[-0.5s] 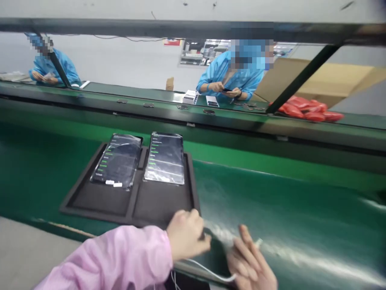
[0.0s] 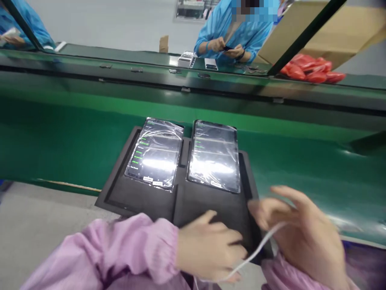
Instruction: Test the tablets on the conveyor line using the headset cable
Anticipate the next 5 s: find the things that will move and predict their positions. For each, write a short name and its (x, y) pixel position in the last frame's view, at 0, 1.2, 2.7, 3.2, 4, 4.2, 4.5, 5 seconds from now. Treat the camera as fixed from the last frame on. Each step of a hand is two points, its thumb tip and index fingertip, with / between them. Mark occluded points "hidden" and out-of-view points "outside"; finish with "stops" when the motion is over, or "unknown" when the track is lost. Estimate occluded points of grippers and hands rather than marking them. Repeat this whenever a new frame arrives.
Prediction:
black tray holding two tablets: (180, 192) (182, 174) stops
white headset cable: (249, 258) (218, 224) (222, 225) stops
left hand: (245, 275)/(237, 253) (141, 151)/(138, 144) (138, 151)/(131, 163) (137, 154)/(137, 164) (135, 151)/(138, 159) (136, 150)/(140, 156) (136, 150)/(138, 159) (137, 148)/(139, 154)
right hand: (300, 211)/(268, 196) (233, 175)/(222, 173) (238, 179)/(227, 176) (237, 178)/(226, 176) stops

